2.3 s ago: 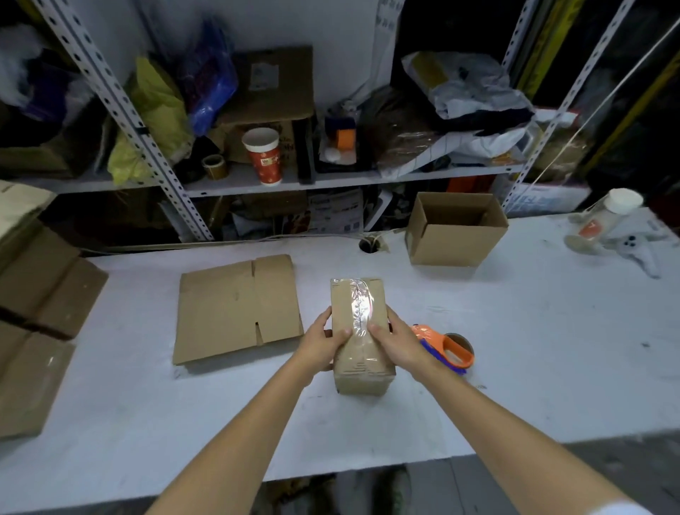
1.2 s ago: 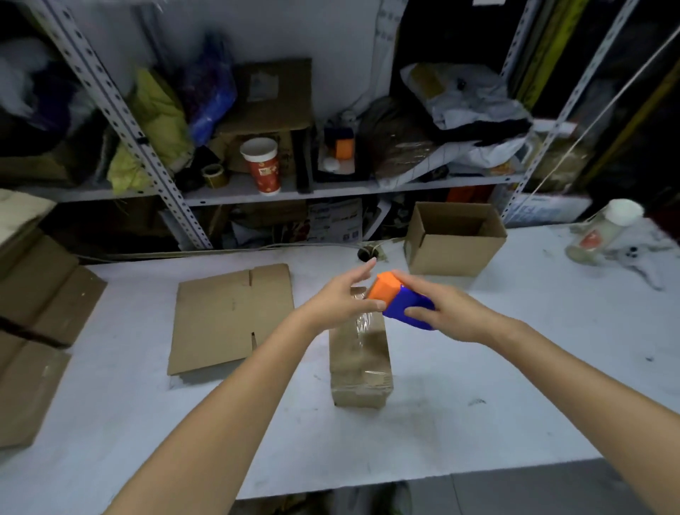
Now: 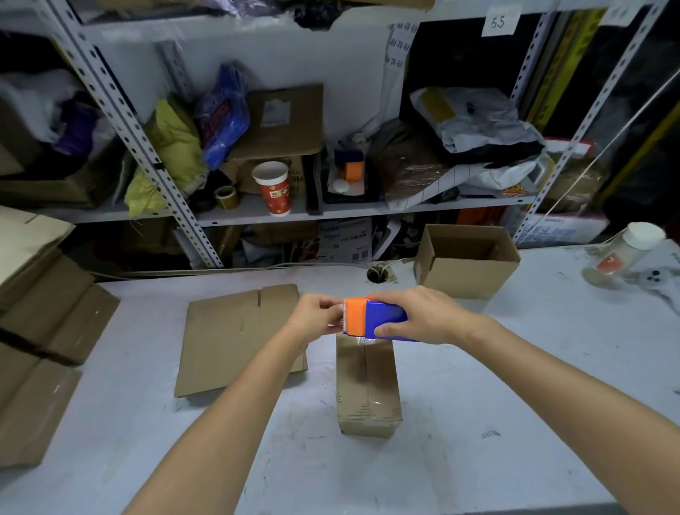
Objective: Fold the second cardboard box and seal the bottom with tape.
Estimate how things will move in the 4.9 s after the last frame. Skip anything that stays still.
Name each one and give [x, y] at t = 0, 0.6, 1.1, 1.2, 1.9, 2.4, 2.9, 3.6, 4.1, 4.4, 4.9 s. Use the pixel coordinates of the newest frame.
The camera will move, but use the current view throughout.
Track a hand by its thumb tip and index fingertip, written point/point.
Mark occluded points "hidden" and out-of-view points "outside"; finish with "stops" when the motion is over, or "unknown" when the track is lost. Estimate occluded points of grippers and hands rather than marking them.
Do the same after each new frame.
small brown cardboard box: [368, 380] [368, 380] [368, 380] [368, 380] [367, 374] [366, 373] [359, 337] [346, 323] [341, 320] [350, 326] [345, 324]
orange and blue tape dispenser: [378, 320] [475, 308] [454, 325] [440, 331] [405, 336] [439, 372] [441, 391] stops
left hand: [340, 307]/[346, 307] [309, 310]/[309, 307] [334, 322]/[324, 329] [336, 321]/[325, 327] [356, 337]/[352, 326] [353, 339]/[354, 330] [347, 315]/[343, 294] [326, 294]/[328, 287] [331, 291]/[312, 272] [327, 282]/[323, 279] [331, 289]/[331, 285]
right hand: [374, 326]/[367, 291] [459, 314]/[459, 294] [438, 331]/[442, 308] [424, 336]/[431, 314] [399, 346]/[406, 333] [436, 381]/[437, 354] [362, 296]/[377, 275] [358, 290]/[356, 276] [347, 312]/[363, 269] [358, 306]/[364, 272] [347, 311]/[360, 276]

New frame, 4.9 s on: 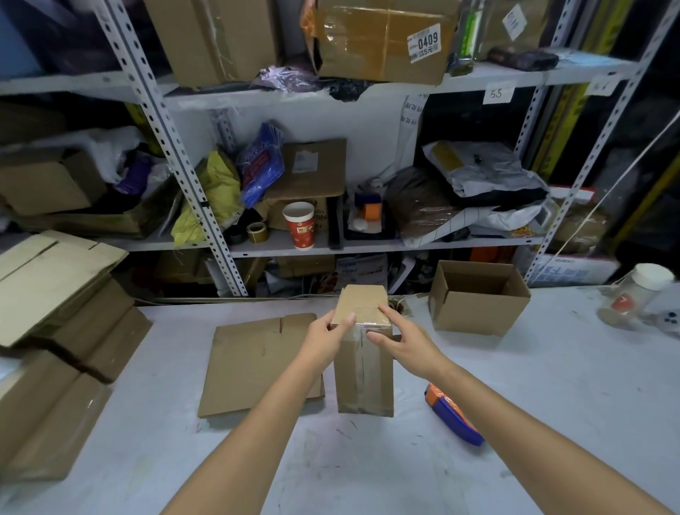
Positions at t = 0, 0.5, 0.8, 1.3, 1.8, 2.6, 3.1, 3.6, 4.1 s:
small brown cardboard box: [363, 349] [360, 344] [360, 351] [353, 381] [372, 339] [365, 328] [374, 327] [371, 330] [440, 336]
left hand: [353, 312]/[353, 310] [352, 316]/[350, 306] [353, 320]/[337, 302] [357, 337]/[355, 316] [334, 339]/[312, 335] [325, 311]/[320, 326] [336, 340]/[331, 318] [336, 300]/[327, 309] [414, 321]/[402, 300]
right hand: [367, 332]/[378, 302] [383, 321]/[380, 308] [382, 312]/[379, 308] [364, 359]/[364, 320] [400, 330]/[405, 315] [392, 330]/[409, 298] [401, 310]/[410, 313] [399, 345]/[419, 295] [475, 327]/[494, 312]

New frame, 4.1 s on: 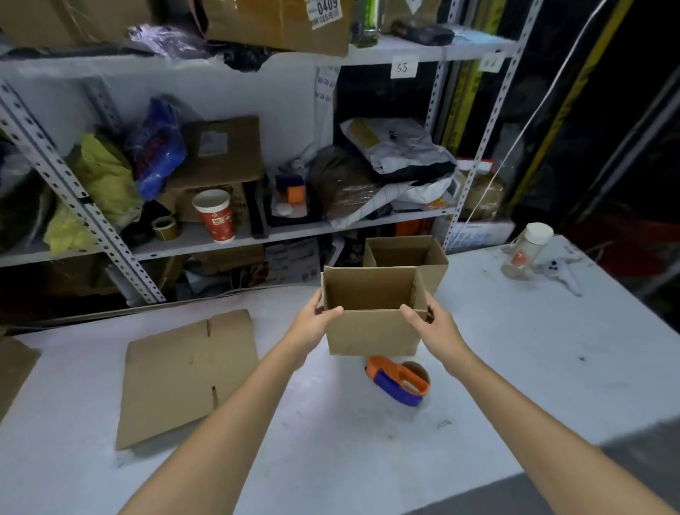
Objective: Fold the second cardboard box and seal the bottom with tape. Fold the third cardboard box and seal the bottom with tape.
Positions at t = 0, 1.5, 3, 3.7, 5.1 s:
small brown cardboard box: [373, 312] [417, 297] stops
small brown cardboard box: [188, 375] [188, 375] [188, 371] [268, 362] [317, 406]
left hand: [345, 304]/[332, 284] [385, 302]/[374, 295] [147, 385]/[130, 385] [232, 372]/[197, 335] [277, 377]/[267, 373]
right hand: [401, 301]/[418, 284] [459, 299]/[466, 292] [200, 361]/[246, 338] [298, 393]/[330, 313] [343, 403]/[354, 365]

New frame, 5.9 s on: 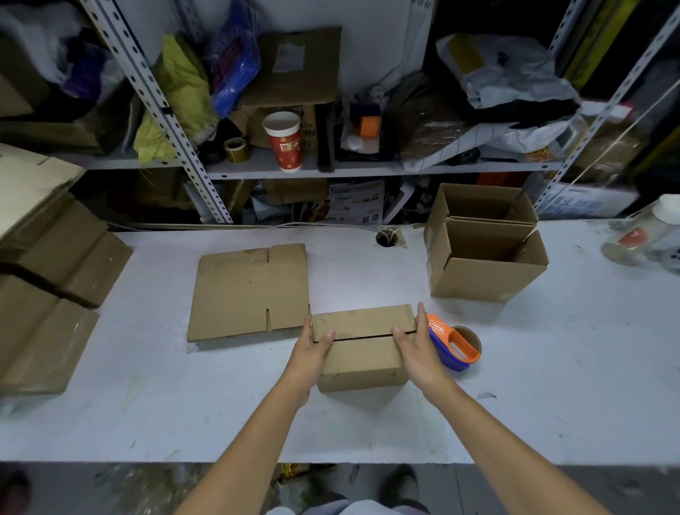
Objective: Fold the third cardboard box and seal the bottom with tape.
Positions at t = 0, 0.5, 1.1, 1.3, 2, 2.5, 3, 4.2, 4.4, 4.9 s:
orange and blue tape dispenser: [453, 343] [453, 343] [440, 337] [442, 330] [372, 307] [368, 322] [366, 324] [351, 328] stops
small brown cardboard box: [362, 347] [366, 348] [369, 344] [367, 346] [362, 357] stops
left hand: [333, 328]/[319, 314] [331, 325]/[311, 313] [333, 328]/[317, 315] [334, 328]/[319, 315] [335, 325]/[320, 313] [315, 321]/[311, 310] [320, 315]/[329, 314] [288, 339]/[287, 339] [299, 335]/[299, 336] [319, 342]/[307, 334]
right hand: [394, 322]/[415, 302] [400, 326]/[412, 303] [431, 348]/[445, 326] [445, 338]/[446, 320] [365, 306]/[367, 296] [357, 327]/[353, 307] [358, 330]/[350, 311] [328, 336]/[334, 320] [339, 337]/[339, 315] [334, 339]/[340, 318]

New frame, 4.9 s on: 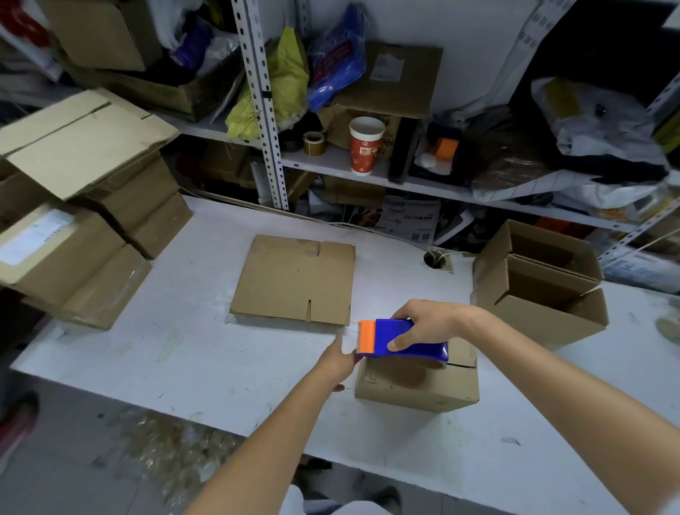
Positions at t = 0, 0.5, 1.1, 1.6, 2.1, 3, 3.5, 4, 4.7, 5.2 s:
orange and blue tape dispenser: [402, 341] [403, 343] [437, 352] [444, 355] [446, 353] [474, 373] [615, 451] [522, 409] [512, 415] [534, 398]
small brown cardboard box: [416, 375] [421, 379] [439, 390] [438, 389] [438, 385] [435, 385] [435, 381] [420, 372] [411, 365] [377, 351]
left hand: [364, 345]/[350, 334] [382, 369]/[380, 349] [392, 361]/[392, 363] [393, 344]/[387, 336] [393, 347]/[401, 341] [404, 341]/[407, 353] [402, 343]/[403, 362] [402, 344]/[395, 342] [419, 337]/[418, 292] [395, 339]/[390, 318]
right hand: [389, 345]/[392, 327] [388, 344]/[390, 323] [415, 352]/[417, 332] [419, 357]/[418, 331] [420, 354]/[415, 326] [440, 368]/[447, 342] [577, 438]/[573, 410] [498, 403]/[500, 383] [489, 399]/[501, 389] [507, 378]/[520, 378]

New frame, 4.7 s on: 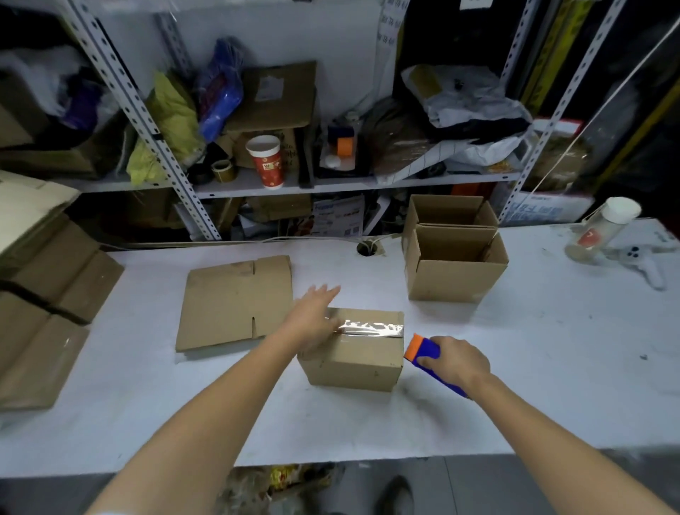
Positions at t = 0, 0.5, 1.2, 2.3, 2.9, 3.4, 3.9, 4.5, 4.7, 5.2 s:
orange and blue tape dispenser: [436, 363] [442, 341] [362, 314] [416, 289] [400, 295] [416, 333] [407, 359] stops
small brown cardboard box: [354, 348] [321, 345] [346, 351] [346, 351] [344, 346] [342, 347] [337, 334] [336, 293] [331, 289] [325, 291]
left hand: [344, 319]/[336, 280] [320, 328]/[316, 310] [333, 293]/[328, 282] [307, 284]/[310, 282] [334, 300]/[335, 298] [336, 300]/[334, 311] [330, 296]/[332, 295] [312, 267]/[315, 269] [313, 275]/[314, 266] [312, 272]/[307, 264]
right hand: [421, 356]/[432, 345] [426, 332]/[440, 329] [358, 321]/[355, 287] [402, 295]/[406, 275] [384, 302]/[390, 282] [414, 343]/[418, 319] [379, 299]/[392, 287] [330, 280]/[348, 246] [338, 269]/[341, 252] [350, 271]/[350, 262]

